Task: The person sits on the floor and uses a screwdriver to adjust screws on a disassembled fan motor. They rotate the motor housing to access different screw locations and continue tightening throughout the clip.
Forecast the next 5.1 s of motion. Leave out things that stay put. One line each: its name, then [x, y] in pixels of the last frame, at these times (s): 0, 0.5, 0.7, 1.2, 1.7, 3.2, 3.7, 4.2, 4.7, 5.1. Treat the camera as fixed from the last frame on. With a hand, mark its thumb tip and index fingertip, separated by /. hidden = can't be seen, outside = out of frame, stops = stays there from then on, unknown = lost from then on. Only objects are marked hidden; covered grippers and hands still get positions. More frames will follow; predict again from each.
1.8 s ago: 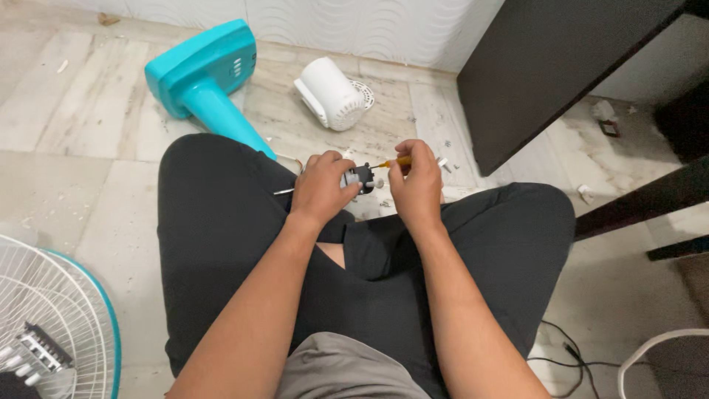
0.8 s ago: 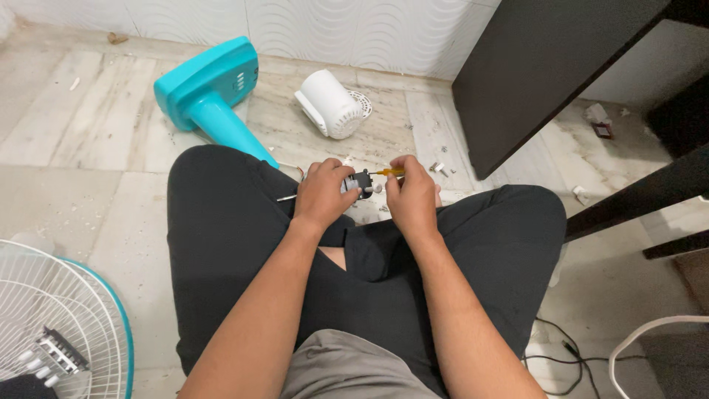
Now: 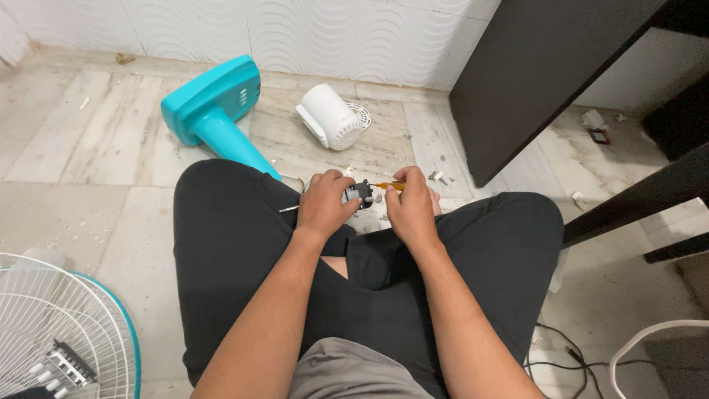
yellow-handled screwdriver: [393, 185] [393, 184] [397, 192] [396, 189] [395, 183] [407, 183] [387, 210] stops
right hand: [388, 185]/[396, 178] [387, 185]/[398, 181] [386, 185]/[403, 195] [392, 186]/[401, 178] [390, 183]/[398, 179] [403, 185]/[407, 182] [390, 215]/[389, 209] [389, 215]/[387, 209] [384, 212]/[384, 207] [380, 219]/[387, 208]

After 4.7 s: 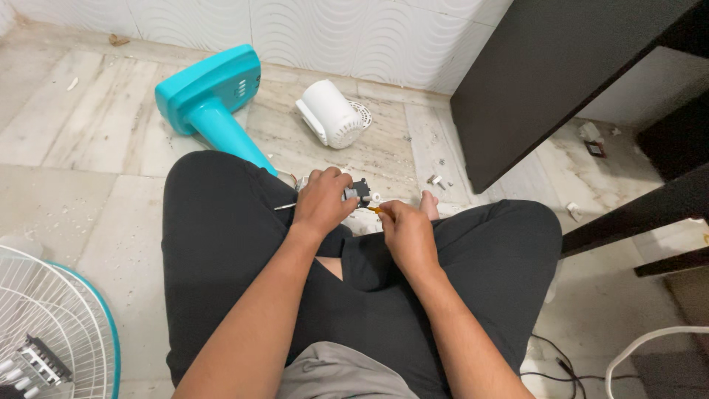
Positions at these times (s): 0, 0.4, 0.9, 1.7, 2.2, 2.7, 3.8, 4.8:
fan motor assembly: [348, 194] [346, 194] [347, 193] [349, 195] [348, 197] [348, 200] [311, 155] [330, 184]
yellow-handled screwdriver: [381, 211] [381, 215] [378, 211] [405, 196] [393, 194] [386, 198] [404, 180] [376, 192]
teal fan base with stand: [209, 104] [209, 104] [209, 104] [209, 104] [209, 104] [209, 104] [254, 117] [263, 122]
left hand: [354, 202]/[349, 186] [352, 200]/[347, 185] [353, 201]/[348, 188] [354, 205]/[350, 189] [354, 205]/[350, 190] [353, 207]/[350, 194] [283, 142]/[284, 131] [300, 161]/[321, 161]
right hand: [381, 213]/[382, 208] [377, 219]/[384, 209] [377, 208]/[389, 214] [401, 194]/[407, 195] [394, 196]/[398, 191] [392, 193]/[399, 199] [389, 182]/[380, 191] [348, 199]/[360, 197]

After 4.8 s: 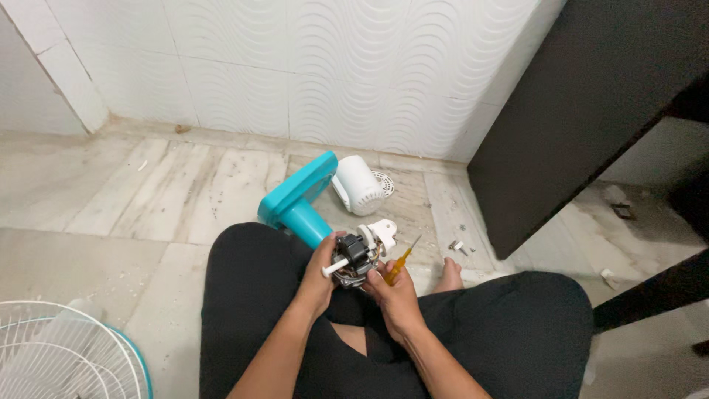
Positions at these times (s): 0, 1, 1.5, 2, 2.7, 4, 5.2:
yellow-handled screwdriver: [399, 265] [402, 261] [397, 262] [404, 247] [404, 258] [382, 259] [391, 291]
right hand: [372, 272]/[384, 269] [370, 268]/[385, 266] [371, 271]/[381, 271] [404, 260]/[400, 253] [394, 269]/[401, 244] [374, 267]/[379, 245] [395, 265]/[396, 267]

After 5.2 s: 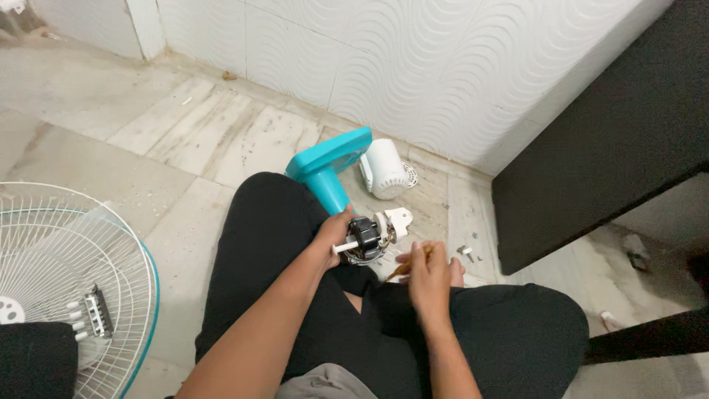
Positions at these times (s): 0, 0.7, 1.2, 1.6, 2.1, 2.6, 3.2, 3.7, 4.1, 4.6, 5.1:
fan motor assembly: [367, 237] [377, 239] [377, 245] [383, 249] [383, 255] stops
yellow-handled screwdriver: [403, 266] [409, 271] [406, 271] [436, 255] [432, 248] [429, 251] [417, 240] [412, 242] [409, 245] [410, 245] [405, 248]
left hand: [351, 202]/[366, 214] [372, 216]/[378, 227] [381, 223]/[380, 237] [384, 226]/[386, 238] [386, 236]/[384, 245] stops
right hand: [414, 243]/[413, 246] [398, 241]/[412, 254] [393, 250]/[408, 256] [430, 237]/[440, 243] [439, 238]/[446, 237] [434, 240]/[443, 240] [408, 239]/[415, 225] [409, 231]/[416, 227] [410, 229]/[417, 229] [412, 232]/[419, 230] [401, 229]/[411, 231]

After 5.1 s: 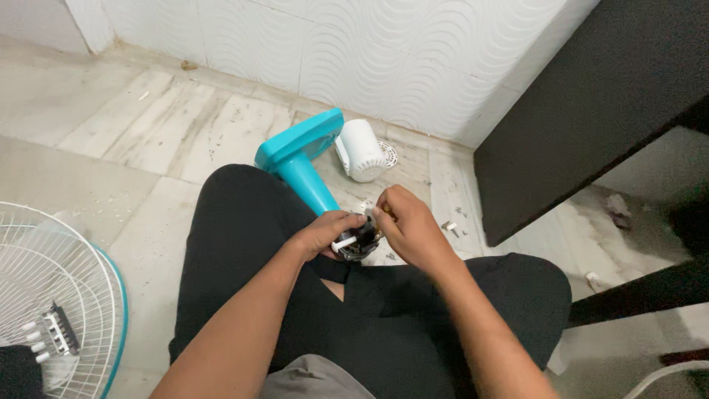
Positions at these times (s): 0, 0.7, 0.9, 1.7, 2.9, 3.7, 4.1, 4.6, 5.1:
yellow-handled screwdriver: [380, 227] [381, 225] [381, 227] [388, 210] [381, 219] [377, 210] stops
right hand: [373, 207]/[385, 209] [404, 174]/[390, 208] [405, 172]/[392, 203] [369, 195]/[390, 196] [383, 213]/[379, 190] [377, 213]/[378, 184] [381, 213]/[383, 189] stops

